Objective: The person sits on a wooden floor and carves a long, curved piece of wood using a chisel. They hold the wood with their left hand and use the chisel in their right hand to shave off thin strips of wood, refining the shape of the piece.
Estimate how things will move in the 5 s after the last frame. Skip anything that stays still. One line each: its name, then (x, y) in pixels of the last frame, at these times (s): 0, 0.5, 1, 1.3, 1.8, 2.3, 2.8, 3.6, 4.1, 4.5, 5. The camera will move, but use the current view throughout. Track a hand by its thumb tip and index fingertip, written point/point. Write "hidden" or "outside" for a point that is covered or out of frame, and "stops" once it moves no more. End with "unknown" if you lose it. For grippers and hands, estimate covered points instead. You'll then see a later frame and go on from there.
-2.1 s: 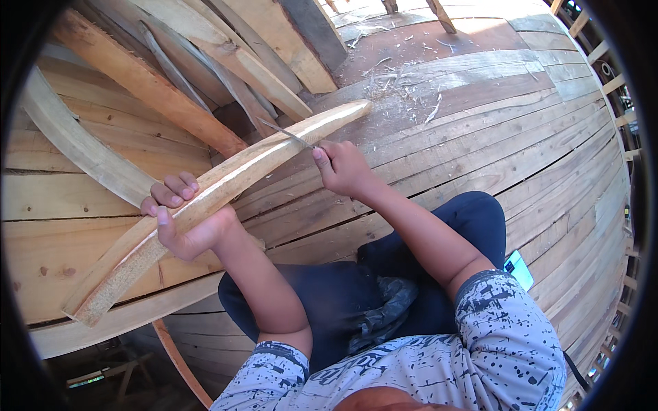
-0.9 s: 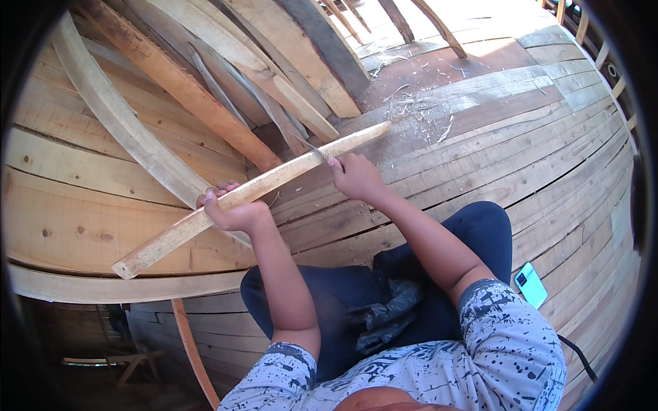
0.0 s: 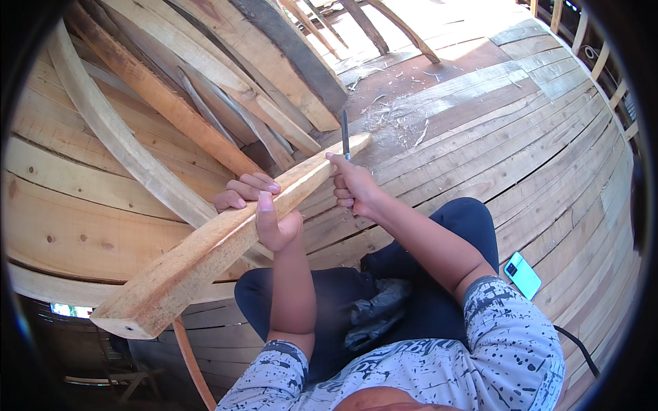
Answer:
long curved piece of wood: (280, 192) (325, 159) (320, 165) (321, 134) (321, 145) (299, 141) (287, 139) (302, 133) (376, 138) (401, 68) (317, 30)
metal carving knife (chisel): (347, 147) (378, 117) (377, 119) (371, 105) (330, 140) (337, 132) (339, 128) (352, 123) (388, 97) (408, 83) (355, 128)
left hand: (263, 197)/(241, 200) (349, 163)/(301, 138) (236, 286)/(176, 210) (184, 204)/(199, 146) (195, 233)/(215, 195) (203, 245)/(221, 201) (208, 243)/(223, 197) (228, 252)/(245, 201) (392, 285)/(377, 248) (317, 221)/(331, 221) (285, 0)/outside
right hand: (330, 154)/(342, 174) (366, 123)/(375, 140) (367, 126)/(368, 137) (372, 117)/(368, 141) (348, 141)/(354, 159) (343, 136)/(352, 155) (343, 136)/(353, 154) (357, 127)/(355, 158) (377, 101)/(370, 122) (392, 94)/(394, 96) (357, 135)/(373, 123)

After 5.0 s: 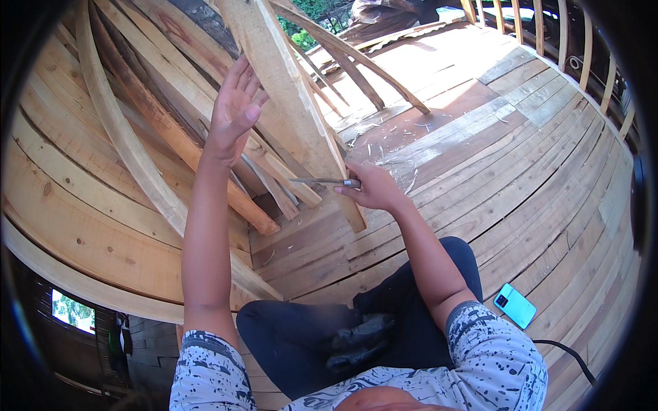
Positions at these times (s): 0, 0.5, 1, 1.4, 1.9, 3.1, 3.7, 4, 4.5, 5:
long curved piece of wood: (295, 108) (236, 162) (227, 208) (228, 229) (238, 223) (252, 220) stops
metal carving knife (chisel): (337, 182) (335, 193) (340, 183) (300, 220) (299, 215) (330, 209) (310, 212) (307, 213) (303, 213) (301, 214)
left hand: (258, 103)/(258, 54) (216, 122)/(215, 111) (202, 191)/(202, 175) (203, 221)/(207, 216) (205, 236)/(220, 215) (238, 221)/(226, 211) (233, 229)/(219, 217) (232, 232)/(219, 222) (228, 231)/(215, 221) (226, 228)/(214, 220)
right hand: (338, 187)/(353, 177) (330, 204)/(332, 190) (339, 190)/(344, 201) (308, 222)/(317, 230) (306, 220)/(320, 232) (332, 209)/(340, 224) (316, 215)/(327, 230) (316, 215)/(329, 229) (312, 218)/(325, 231) (309, 218)/(322, 230)

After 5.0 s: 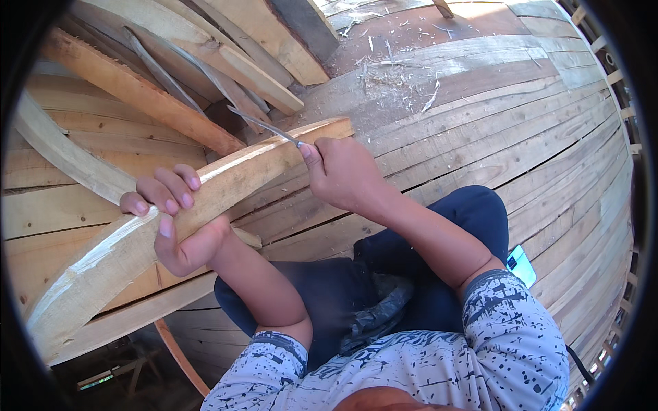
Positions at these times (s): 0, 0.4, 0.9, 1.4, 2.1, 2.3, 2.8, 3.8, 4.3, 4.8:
long curved piece of wood: (206, 191) (210, 188) (210, 186) (208, 187) (212, 188) (217, 191) (214, 188) (206, 192) (213, 193) (219, 187)
metal carving knife (chisel): (290, 139) (309, 127) (331, 123) (306, 130) (302, 128) (346, 119) (310, 123) (301, 134) (332, 125) (314, 127)
left hand: (164, 221)/(138, 208) (169, 222)/(141, 208) (168, 222)/(142, 209) (167, 222)/(139, 208) (178, 229)/(146, 212) (187, 234)/(150, 216) (179, 230)/(147, 214) (168, 224)/(140, 208) (177, 229)/(145, 213) (176, 225)/(142, 208)
right hand: (306, 147)/(324, 163) (317, 140)/(332, 157) (331, 130)/(342, 148) (320, 133)/(333, 154) (314, 137)/(329, 158) (342, 125)/(354, 145) (315, 137)/(334, 156) (317, 141)/(335, 159) (333, 129)/(347, 147) (317, 134)/(330, 156)

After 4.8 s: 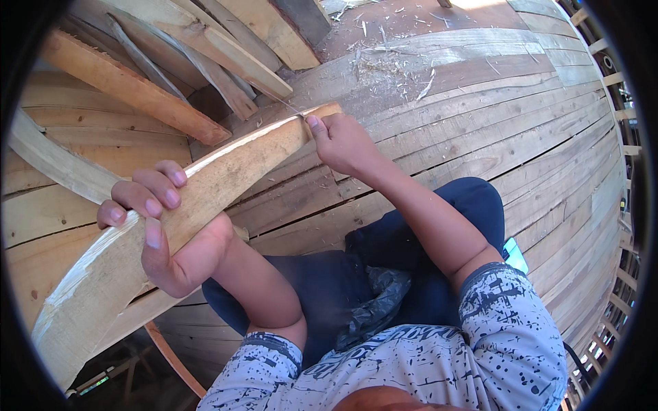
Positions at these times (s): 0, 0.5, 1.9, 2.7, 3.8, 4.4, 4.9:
long curved piece of wood: (200, 187) (207, 195) (202, 188) (203, 193) (206, 208) (179, 188) (202, 28)
metal carving knife (chisel): (302, 116) (279, 127) (295, 122) (290, 129) (290, 137) (314, 110) (335, 92)
left hand: (154, 233)/(116, 216) (164, 243)/(123, 224) (167, 259)/(135, 245) (166, 248)/(131, 238) (172, 260)/(127, 252) (163, 196)/(119, 166) (236, 19)/outside
right hand: (306, 123)/(320, 147) (305, 123)/(322, 146) (310, 132)/(331, 152) (310, 134)/(329, 155) (311, 141)/(322, 150) (321, 117)/(331, 131) (335, 95)/(344, 110)

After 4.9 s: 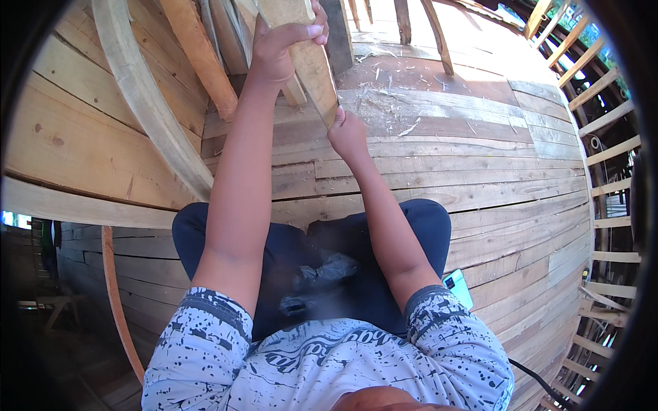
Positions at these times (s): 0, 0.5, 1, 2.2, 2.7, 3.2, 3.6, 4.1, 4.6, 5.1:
long curved piece of wood: (296, 26) (314, 16) (313, 16) (248, 38) (259, 45) (268, 48) (275, 48) (262, 52) (264, 52) (248, 55)
metal carving knife (chisel): (338, 104) (359, 96) (342, 101) (343, 102) (332, 107) (336, 118) (336, 113) (328, 100) (334, 121) (340, 100)
left hand: (314, 29)/(314, 4) (337, 19)/outside (328, 18)/outside (263, 41)/(263, 21) (277, 55)/(277, 31) (290, 59)/(289, 33) (299, 60)/(299, 33) (282, 60)/(282, 30) (281, 63)/(278, 36) (266, 63)/(262, 37)
right hand: (337, 105)/(340, 119) (355, 111)/(357, 123) (344, 105)/(343, 117) (346, 112)/(347, 117) (338, 110)/(336, 128) (333, 106)/(344, 130) (337, 108)/(345, 132) (331, 106)/(335, 132) (331, 108)/(340, 132) (341, 104)/(344, 129)

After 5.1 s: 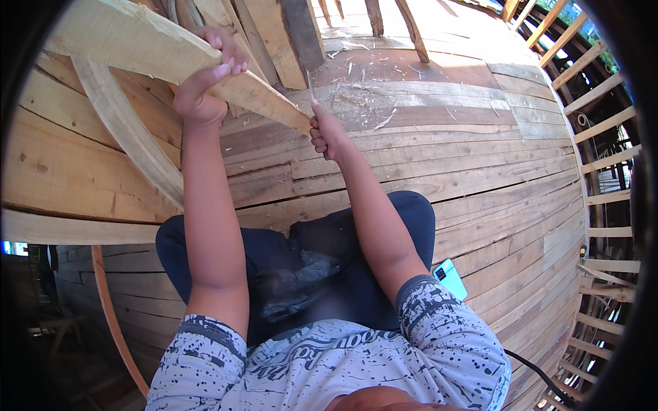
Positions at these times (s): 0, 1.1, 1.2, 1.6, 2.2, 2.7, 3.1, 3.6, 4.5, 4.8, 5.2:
long curved piece of wood: (204, 64) (204, 100) (207, 99) (204, 102) (203, 107) (193, 114) (191, 108) (186, 114) (185, 116) (192, 117) (193, 113)
metal carving knife (chisel): (313, 97) (282, 111) (293, 114) (288, 113) (285, 112) (284, 113) (286, 115) (289, 112) (283, 114) (298, 108) (292, 115)
left hand: (221, 70)/(216, 44) (207, 99)/(194, 71) (211, 99)/(198, 70) (209, 98)/(194, 72) (207, 107)/(192, 83) (196, 114)/(181, 90) (197, 106)/(180, 85) (190, 111)/(174, 91) (191, 112)/(174, 92) (199, 114)/(182, 92) (200, 110)/(182, 89)
right hand: (314, 101)/(319, 126) (291, 114)/(295, 133) (293, 116)/(296, 134) (291, 118)/(291, 135) (291, 122)/(290, 131) (286, 124)/(291, 138) (291, 123)/(295, 138) (293, 124)/(299, 129) (291, 127)/(298, 131) (302, 117)/(308, 121) (301, 114)/(299, 126)

